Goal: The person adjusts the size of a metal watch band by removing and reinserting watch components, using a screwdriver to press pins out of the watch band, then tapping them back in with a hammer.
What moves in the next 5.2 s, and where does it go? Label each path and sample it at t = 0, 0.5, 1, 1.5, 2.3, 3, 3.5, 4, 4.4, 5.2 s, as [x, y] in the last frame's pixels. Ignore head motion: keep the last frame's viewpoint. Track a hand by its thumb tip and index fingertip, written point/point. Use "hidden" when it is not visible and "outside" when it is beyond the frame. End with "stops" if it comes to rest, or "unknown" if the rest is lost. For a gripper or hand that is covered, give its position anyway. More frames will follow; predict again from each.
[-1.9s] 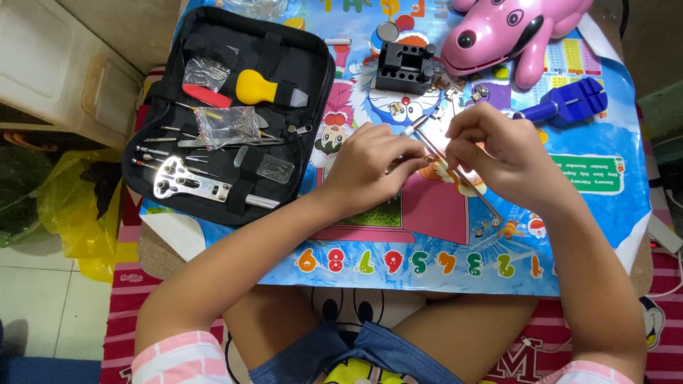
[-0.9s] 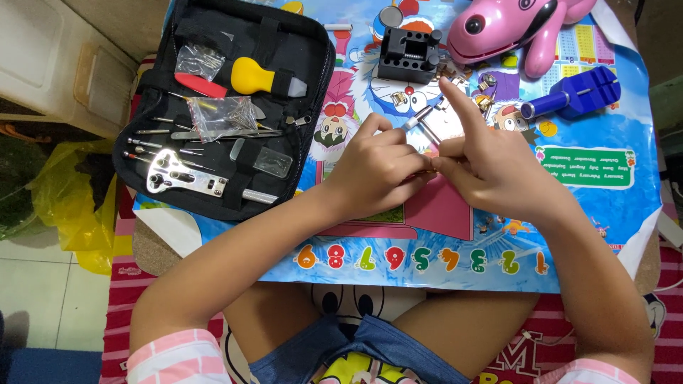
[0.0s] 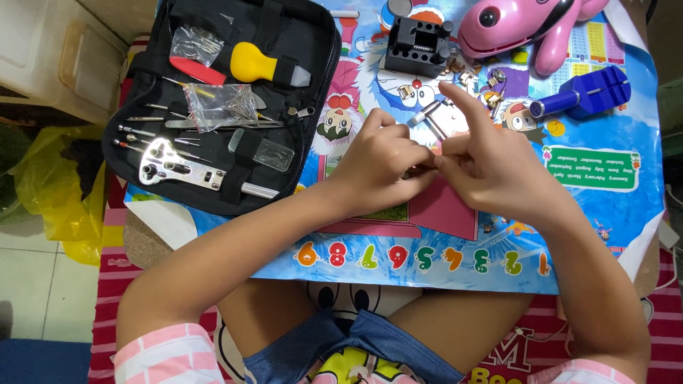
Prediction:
gold metal-band wristwatch: [425, 167] [429, 171] [411, 156] [399, 141] [392, 130] [419, 163] [432, 163] [430, 164] [427, 164] [415, 152]
tiny watch band pin: hidden hidden [428, 190] hidden hidden [448, 161] hidden hidden hidden hidden
left hand: [431, 170]/[425, 168] [428, 167]/[428, 169] [432, 155]/[423, 159] [421, 141]/[416, 142] [417, 131]/[415, 131] [427, 158]/[425, 159] [430, 159]/[420, 164] [429, 158]/[415, 167] [427, 163]/[420, 167] [432, 159]/[428, 157]
right hand: [448, 166]/[446, 83] [440, 167]/[444, 151] [468, 189]/[462, 176] [423, 188]/[414, 184] [386, 196]/[386, 195] [456, 146]/[472, 147] [449, 155]/[464, 158] [463, 150]/[460, 160] [457, 156]/[452, 157] [444, 152]/[432, 146]

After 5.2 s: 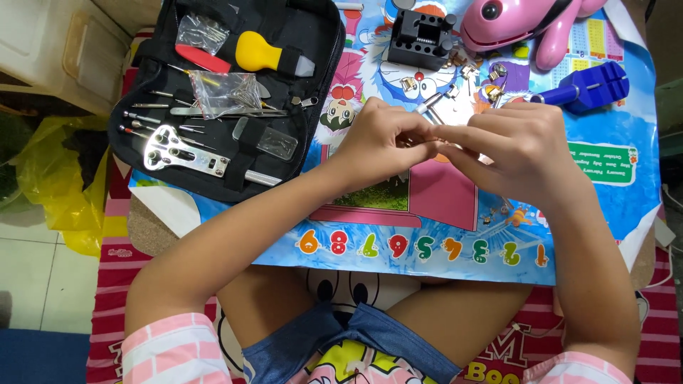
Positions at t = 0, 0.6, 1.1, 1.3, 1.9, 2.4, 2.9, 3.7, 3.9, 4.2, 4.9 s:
gold metal-band wristwatch: [418, 141] [420, 134] [427, 140] [431, 133] [426, 132] [424, 136] [423, 138] [424, 142] [421, 141] [423, 152] [418, 151]
small metal hammer: [435, 117] [435, 117] [435, 117] [435, 117] [435, 117] [435, 117] [435, 117] [435, 117] [435, 117] [460, 157] [487, 217]
left hand: [435, 147]/[431, 146] [439, 145]/[442, 140] [440, 144]/[442, 137] [441, 148]/[448, 132] [440, 142]/[440, 129] [437, 145]/[441, 131] [436, 148]/[442, 136] [442, 152]/[435, 145] [429, 143]/[429, 140] [427, 153]/[427, 145] [430, 151]/[417, 148]
right hand: [447, 141]/[435, 134] [443, 151]/[435, 127] [447, 146]/[438, 125] [451, 139]/[448, 118] [448, 135]/[439, 121] [452, 138]/[439, 128] [452, 140]/[443, 128] [454, 145]/[462, 90] [486, 162]/[491, 121] [468, 162]/[485, 167] [488, 244]/[484, 222]

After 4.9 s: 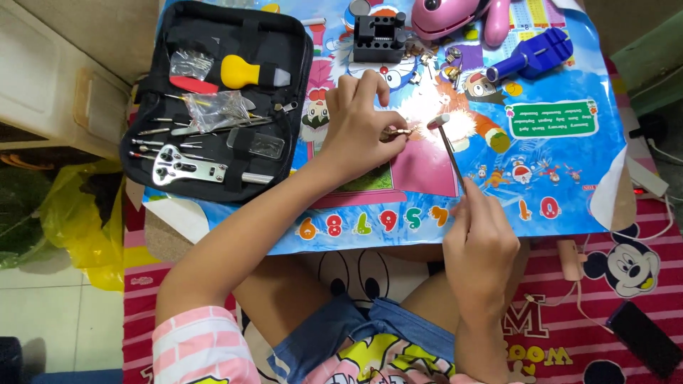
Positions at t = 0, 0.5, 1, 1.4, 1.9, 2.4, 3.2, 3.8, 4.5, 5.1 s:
gold metal-band wristwatch: [395, 132] [393, 131] [391, 130] [391, 131] [392, 130] [393, 130] [394, 128] [390, 113] [386, 102] [388, 115]
small metal hammer: [454, 165] [443, 161] [439, 161] [442, 153] [443, 152] [454, 151] [478, 115] [496, 140] [516, 169] [516, 169]
left hand: [406, 131]/[393, 129] [405, 132]/[392, 130] [405, 131]/[392, 131] [404, 133]/[392, 130] [406, 134]/[399, 131] [407, 133]/[399, 131] [409, 126]/[410, 123] [403, 111]/[407, 102] [392, 109]/[375, 103] [393, 111]/[394, 99]
right hand: [468, 198]/[461, 179] [458, 194]/[453, 173] [458, 195]/[451, 175] [469, 190]/[456, 167] [465, 206]/[463, 169] [471, 203]/[470, 165] [508, 109]/[500, 85] [400, 134]/[410, 121] [430, 125]/[423, 125] [418, 124]/[420, 123]

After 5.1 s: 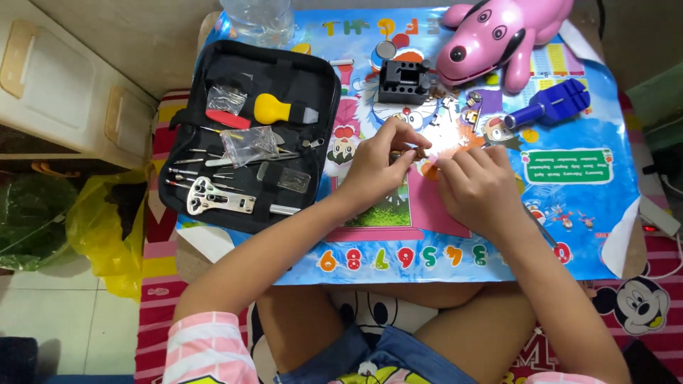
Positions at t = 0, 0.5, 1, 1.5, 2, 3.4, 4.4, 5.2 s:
gold metal-band wristwatch: [409, 155] [421, 171] [442, 162] [443, 138] [452, 154] [427, 172] [416, 183] [427, 182]
left hand: [414, 150]/[416, 141] [425, 171]/[434, 144] [427, 169]/[437, 151] [410, 135]/[403, 111] [431, 172]/[436, 128] [421, 138]/[435, 148] [435, 189]/[437, 184] [431, 193]/[434, 183]
right hand: [437, 164]/[439, 163] [429, 171]/[439, 156] [478, 148]/[467, 158] [483, 143]/[467, 145] [478, 149]/[460, 155] [431, 190]/[440, 202] [474, 128]/[461, 151] [443, 108]/[450, 108]

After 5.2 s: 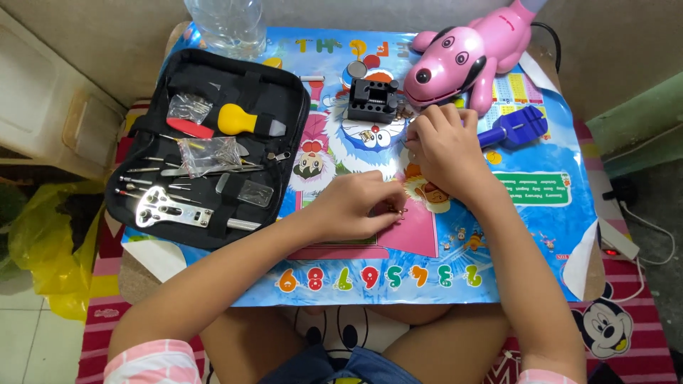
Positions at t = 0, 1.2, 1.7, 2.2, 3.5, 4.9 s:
gold metal-band wristwatch: [391, 208] [381, 184] stops
left hand: [395, 218]/[398, 209] [399, 191]/[400, 179] stops
right hand: [410, 136]/[415, 136] [426, 151]/[423, 148] [434, 153]/[442, 149] [411, 156]/[411, 150] [421, 144]/[407, 138] [445, 71]/[446, 72]

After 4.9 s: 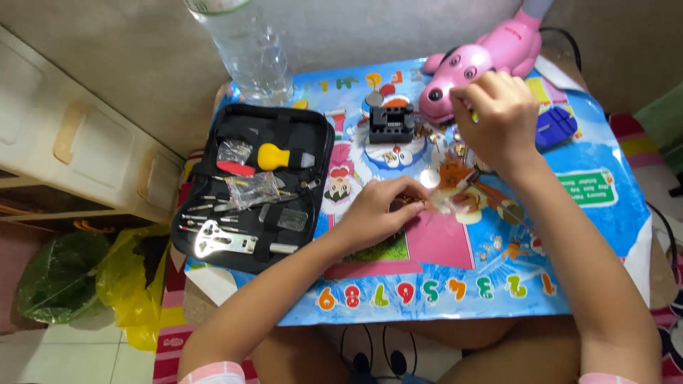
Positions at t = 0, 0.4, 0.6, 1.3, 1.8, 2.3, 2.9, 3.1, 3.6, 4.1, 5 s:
small metal hammer: [496, 197] [496, 197] [496, 197] [496, 197] [496, 197] [496, 197] [496, 197] [496, 197] [496, 197] [496, 197] [474, 192]
right hand: [455, 94]/[456, 95] [444, 89]/[447, 94] [445, 91]/[444, 92] [442, 100]/[437, 92] [448, 98]/[440, 94] [448, 106]/[435, 88] [459, 102]/[454, 94] [492, 98]/[499, 92] [460, 144]/[476, 168] [480, 156]/[474, 145] [493, 201]/[504, 202]

